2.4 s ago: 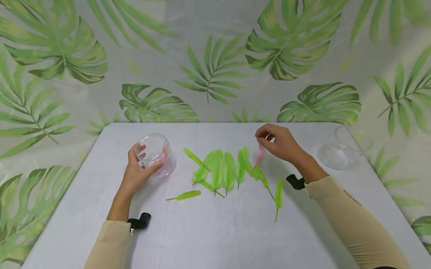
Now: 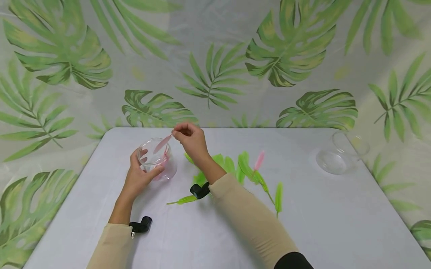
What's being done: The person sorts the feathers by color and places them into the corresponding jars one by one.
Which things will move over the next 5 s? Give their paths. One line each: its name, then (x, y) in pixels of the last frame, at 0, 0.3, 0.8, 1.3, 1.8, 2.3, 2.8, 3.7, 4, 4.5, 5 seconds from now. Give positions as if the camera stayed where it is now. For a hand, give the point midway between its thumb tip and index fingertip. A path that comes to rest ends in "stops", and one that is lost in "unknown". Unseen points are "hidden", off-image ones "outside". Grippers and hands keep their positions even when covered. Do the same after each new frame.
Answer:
pink feather: (162, 144) (159, 150) (161, 155) (163, 157) (163, 158) (163, 158) (163, 158) hidden hidden hidden hidden
right hand: (176, 132) (171, 138) (172, 143) (170, 145) (174, 146) (211, 142) (250, 151) (255, 175) (255, 174) (252, 162) (254, 158)

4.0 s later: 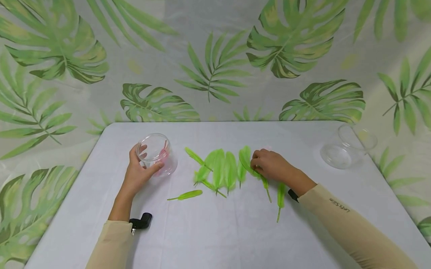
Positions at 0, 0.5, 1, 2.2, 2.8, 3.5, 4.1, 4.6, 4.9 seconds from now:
pink feather: hidden hidden hidden (233, 130) (198, 129) (165, 145) (164, 152) stops
right hand: (257, 168) (254, 157) (256, 153) (232, 124) (208, 118) (175, 134) (170, 142) (172, 141) (176, 139)

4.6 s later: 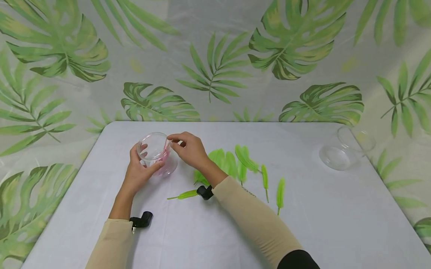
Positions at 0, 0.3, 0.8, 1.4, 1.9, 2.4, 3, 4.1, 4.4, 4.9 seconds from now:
clear round jar: (346, 148) (346, 148) (346, 148) (346, 148) (346, 148) (346, 148) (346, 148) (346, 146) (329, 145) (303, 149)
left hand: (157, 152) (157, 152) (156, 152) (156, 152) (151, 147) (172, 154) (200, 158) (218, 155) (217, 157) (218, 159)
right hand: (173, 141) (177, 139) (176, 144) (207, 148) (259, 150) (289, 159) (347, 144) (357, 140) (337, 141) (311, 144)

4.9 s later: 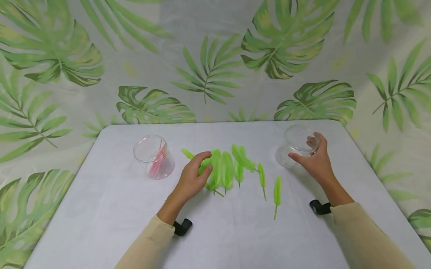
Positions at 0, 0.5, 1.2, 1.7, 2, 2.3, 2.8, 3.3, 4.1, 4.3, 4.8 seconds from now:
clear round jar: (297, 146) (296, 147) (294, 148) (294, 148) (294, 148) (295, 148) (293, 148) (290, 148) stops
green feather: (185, 195) (185, 195) (185, 195) (186, 192) (186, 192) (180, 182) (185, 166) (207, 150) (221, 124) (226, 120) (261, 118)
left hand: (215, 160) (208, 177) (172, 202) (171, 199) (171, 199) (172, 196) (181, 183) (197, 160) (210, 122) (216, 118) (255, 116)

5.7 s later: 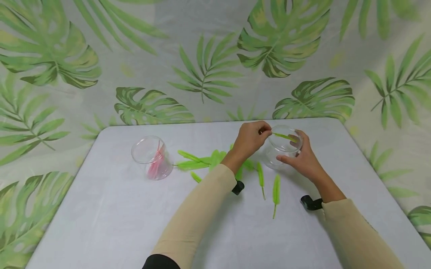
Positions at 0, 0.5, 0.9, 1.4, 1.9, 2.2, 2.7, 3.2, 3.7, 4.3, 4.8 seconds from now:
green feather: (284, 137) (275, 155) stops
green feather: (276, 192) (276, 192) (276, 192) (276, 192) (276, 192) (277, 189) (260, 181) (254, 184) (243, 188) (246, 179) (249, 169)
left hand: (274, 132) (275, 133) (268, 138) (269, 171) (273, 203) (275, 212) (275, 209) (275, 210) (276, 204) (269, 174) (242, 150)

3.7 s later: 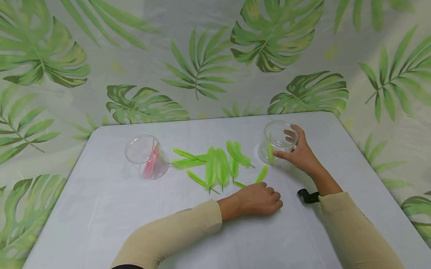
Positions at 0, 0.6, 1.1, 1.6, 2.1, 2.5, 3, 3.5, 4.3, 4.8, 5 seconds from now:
green feather: (240, 185) (242, 176) (245, 166) (241, 142) (253, 112) (270, 127) (274, 134) (278, 138) (273, 144) stops
left hand: (273, 199) (265, 170) (238, 147) (226, 123) (239, 96) (257, 112) (261, 120) (269, 126) (257, 130) (257, 172) (257, 181)

